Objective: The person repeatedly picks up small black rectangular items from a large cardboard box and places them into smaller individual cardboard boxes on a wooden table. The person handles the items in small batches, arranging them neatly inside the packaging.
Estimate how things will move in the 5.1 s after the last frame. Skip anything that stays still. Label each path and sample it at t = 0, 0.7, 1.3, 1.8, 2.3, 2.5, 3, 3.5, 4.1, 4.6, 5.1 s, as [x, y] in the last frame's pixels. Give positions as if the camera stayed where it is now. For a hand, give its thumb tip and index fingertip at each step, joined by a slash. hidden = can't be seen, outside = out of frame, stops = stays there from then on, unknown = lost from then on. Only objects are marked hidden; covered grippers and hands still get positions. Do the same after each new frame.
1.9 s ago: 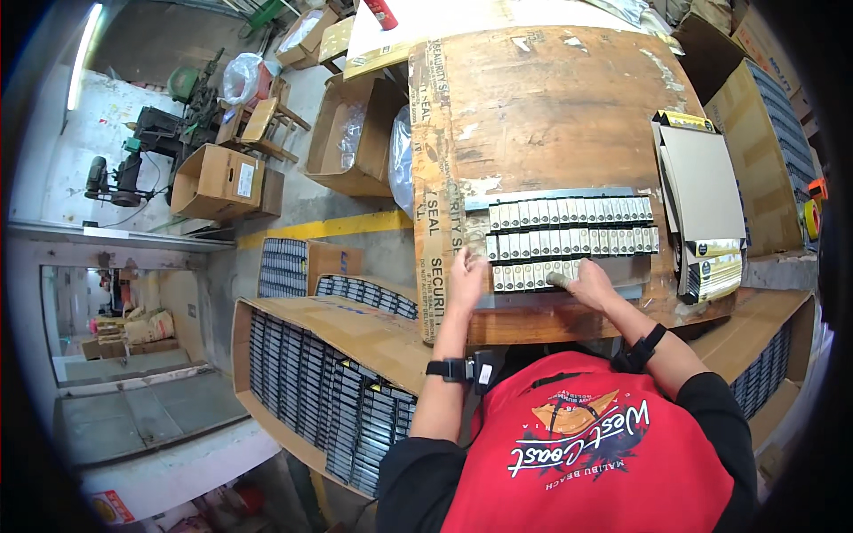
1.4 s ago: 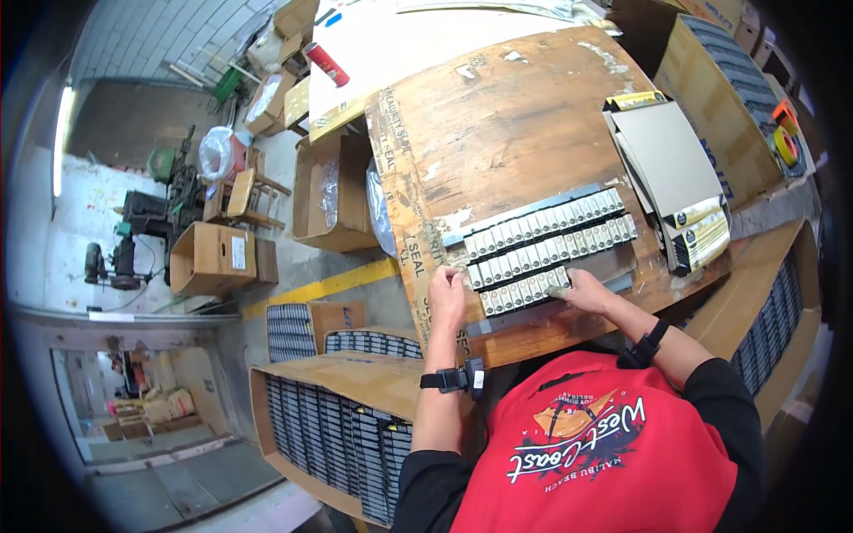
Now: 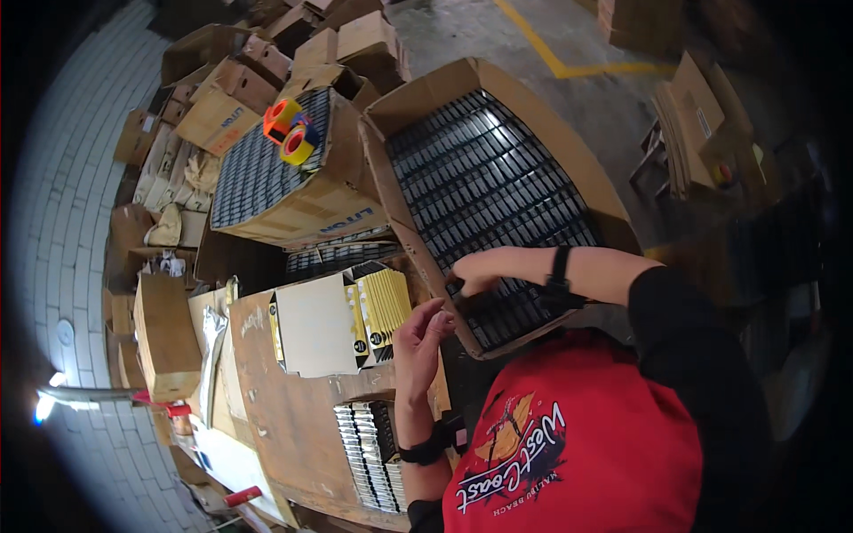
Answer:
display tray filled with small boxes: [376, 456] [376, 456] [376, 456] [376, 456] [376, 456] [376, 456] [376, 456] [376, 456] [396, 441] [317, 458] [319, 449]
row of small black boxes: [504, 309] [504, 309] [530, 297] [378, 357] [388, 442] [390, 441] [389, 438] [387, 451] [398, 426] [323, 440] [317, 431]
small black and yellow box: [456, 285] [549, 271] hidden hidden hidden hidden hidden hidden hidden hidden hidden
left hand: [440, 314]/[442, 303] [489, 321]/[489, 323] [506, 320]/[492, 309] [393, 374]/[362, 373] [422, 455]/[410, 456] [414, 450]/[413, 451] [406, 450]/[402, 452] [421, 437]/[390, 429] [407, 488]/[416, 481] [333, 505]/[336, 497] [374, 516]/[377, 510]
right hand: [463, 296]/[453, 278] [543, 268]/[533, 260] [565, 296]/[568, 293] [451, 309]/[440, 292] [402, 405]/[404, 396] [397, 400]/[401, 393] [395, 391]/[405, 383] [388, 408]/[359, 405] [376, 386]/[373, 377] [307, 408]/[306, 406] [294, 334]/[286, 334]

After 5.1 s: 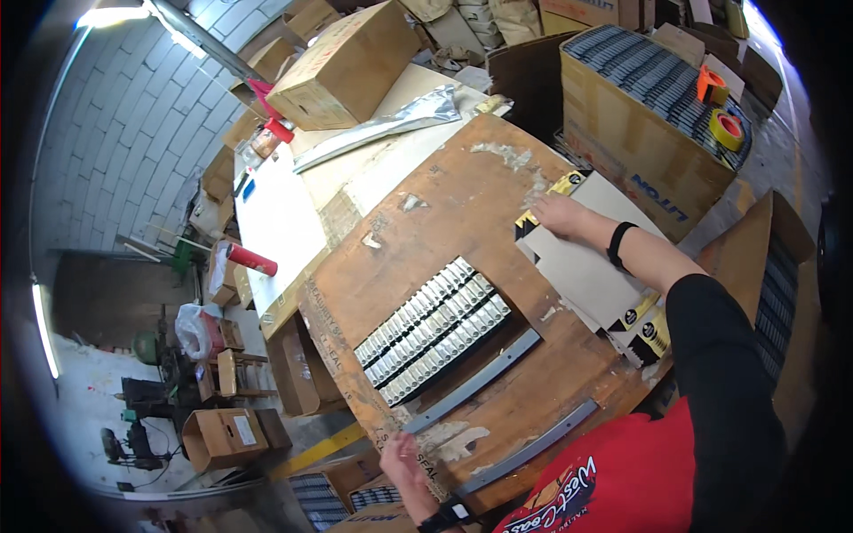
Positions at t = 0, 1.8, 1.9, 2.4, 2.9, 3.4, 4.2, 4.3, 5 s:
flat cardboard tray blank: [593, 256] [530, 418] [519, 411] [511, 410] [512, 393] [486, 427] [511, 421] stops
left hand: [394, 439]/[397, 431] [461, 425]/[457, 416] [447, 414]/[445, 409] [497, 470]/[496, 462] [499, 458]/[497, 458] [471, 523]/[464, 509] outside outside outside
right hand: [547, 217]/[536, 206] [545, 356]/[541, 351] [526, 355]/[526, 349] [526, 348]/[523, 339] [594, 380]/[588, 379] [501, 456]/[487, 449] outside outside outside

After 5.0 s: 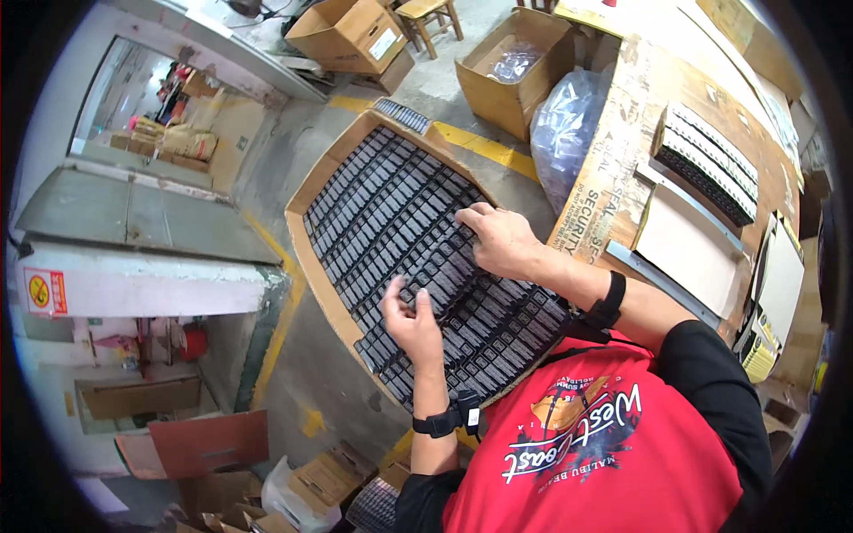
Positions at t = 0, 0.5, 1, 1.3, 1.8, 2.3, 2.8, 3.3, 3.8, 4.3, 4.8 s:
row of small black boxes: [443, 264] [642, 197] [677, 222] [673, 214] [681, 208] stops
small black and yellow box: hidden hidden hidden [696, 234] [723, 217] [416, 305] hidden hidden hidden hidden hidden
left hand: [425, 293]/[404, 280] [611, 198]/[592, 176] [649, 203]/[631, 194] [655, 191]/[634, 180] [730, 206]/[718, 215] [407, 281]/[393, 278] [583, 155]/[579, 139] [750, 456]/[750, 452] [747, 460]/[761, 451] [753, 453]/[761, 449] [758, 443]/[762, 439]
right hand: [481, 240]/[462, 220] [676, 204]/[679, 180] [698, 241]/[700, 231] [697, 232]/[694, 233] [727, 243]/[736, 222] [688, 281]/[686, 256] [702, 335]/[706, 330] [705, 516]/[709, 512] [731, 481]/[729, 487] [734, 483]/[732, 482] [746, 468]/[745, 465]

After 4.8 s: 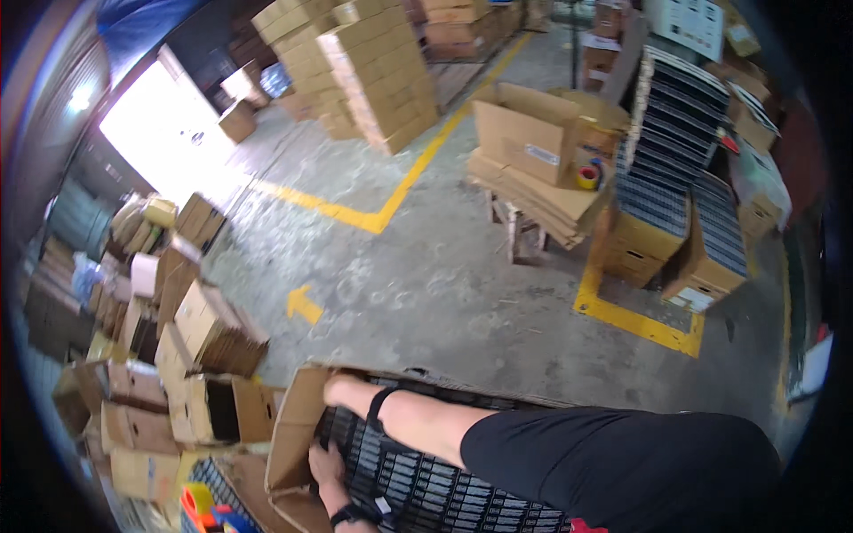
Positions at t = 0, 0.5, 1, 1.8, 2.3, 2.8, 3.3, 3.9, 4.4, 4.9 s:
row of small black boxes: [336, 426] [342, 413] [335, 416] [428, 471] [433, 471] [423, 477] [421, 496] outside outside outside
left hand: [331, 441]/[319, 437] [337, 433]/[329, 438] [341, 451]/[312, 452] [431, 497]/[406, 512] [423, 500]/[406, 512] [406, 502]/[399, 513] [422, 521]/[402, 523] unknown
right hand: [332, 399]/[331, 393] [347, 403]/[351, 380] [351, 406]/[345, 371] [441, 445]/[440, 431] [431, 454]/[433, 430] [430, 452]/[420, 438] [425, 461]/[417, 434] outside outside outside

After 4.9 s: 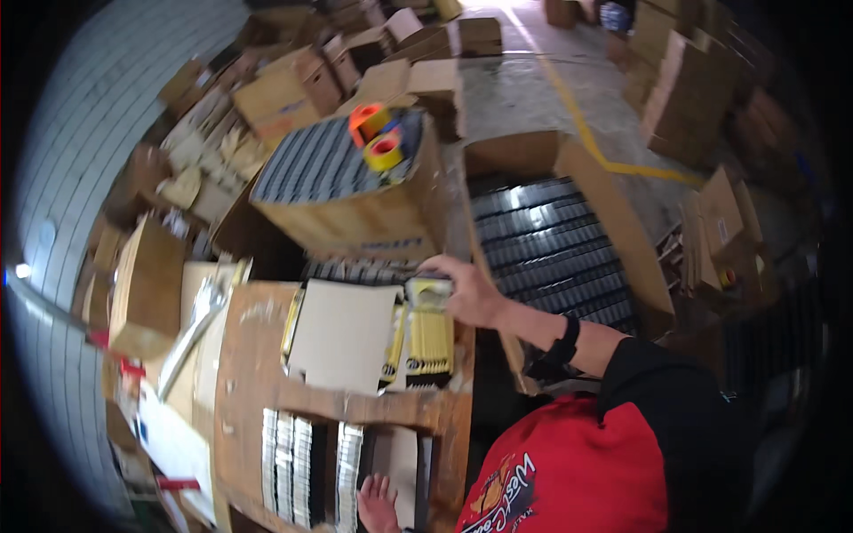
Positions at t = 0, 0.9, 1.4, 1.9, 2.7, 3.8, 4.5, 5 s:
row of small black boxes: hidden [563, 174] [543, 182] [548, 184] [372, 363] [372, 515] stops
small black and yellow box: [429, 288] [534, 372] [562, 360] stops
small black and yellow box: hidden hidden hidden hidden hidden [521, 278] [567, 338] [562, 348]
left hand: [362, 495]/[369, 477] [517, 276]/[520, 276] [516, 196]/[512, 192] [524, 205]/[513, 196] [343, 400]/[334, 395] outside outside outside
right hand: [429, 297]/[424, 271] [552, 374]/[558, 370] [560, 198]/[561, 188] [565, 199]/[560, 186] [428, 341]/[408, 301] [521, 292]/[530, 277] [573, 342]/[570, 341] [566, 351]/[563, 353]

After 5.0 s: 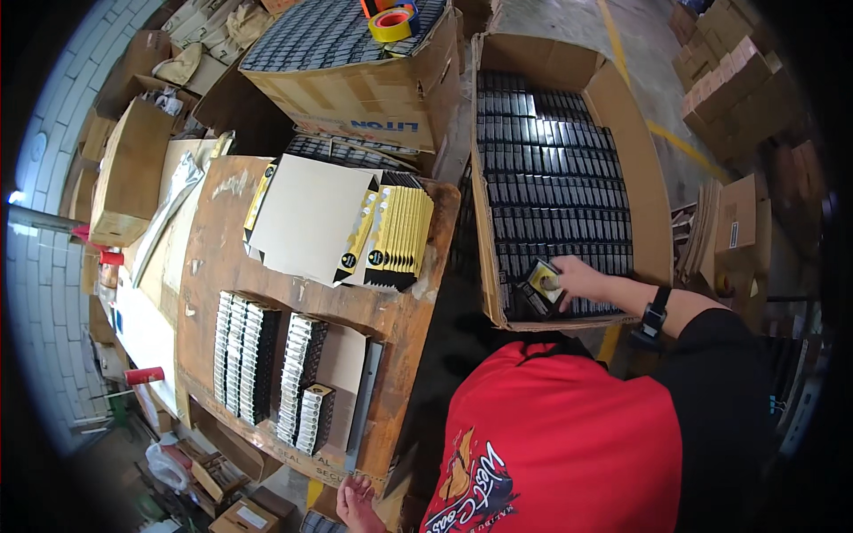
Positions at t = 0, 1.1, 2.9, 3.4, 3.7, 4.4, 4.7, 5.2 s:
row of small black boxes: hidden outside outside [320, 372] [312, 368] [306, 479] hidden hidden
left hand: [348, 491]/[350, 480] outside outside [349, 387]/[334, 382] [325, 380]/[329, 386] outside outside outside
right hand: [547, 285]/[543, 285] [358, 304]/[344, 295] outside [354, 351]/[355, 334] [336, 326]/[353, 311] [358, 526]/outside [383, 526]/outside outside

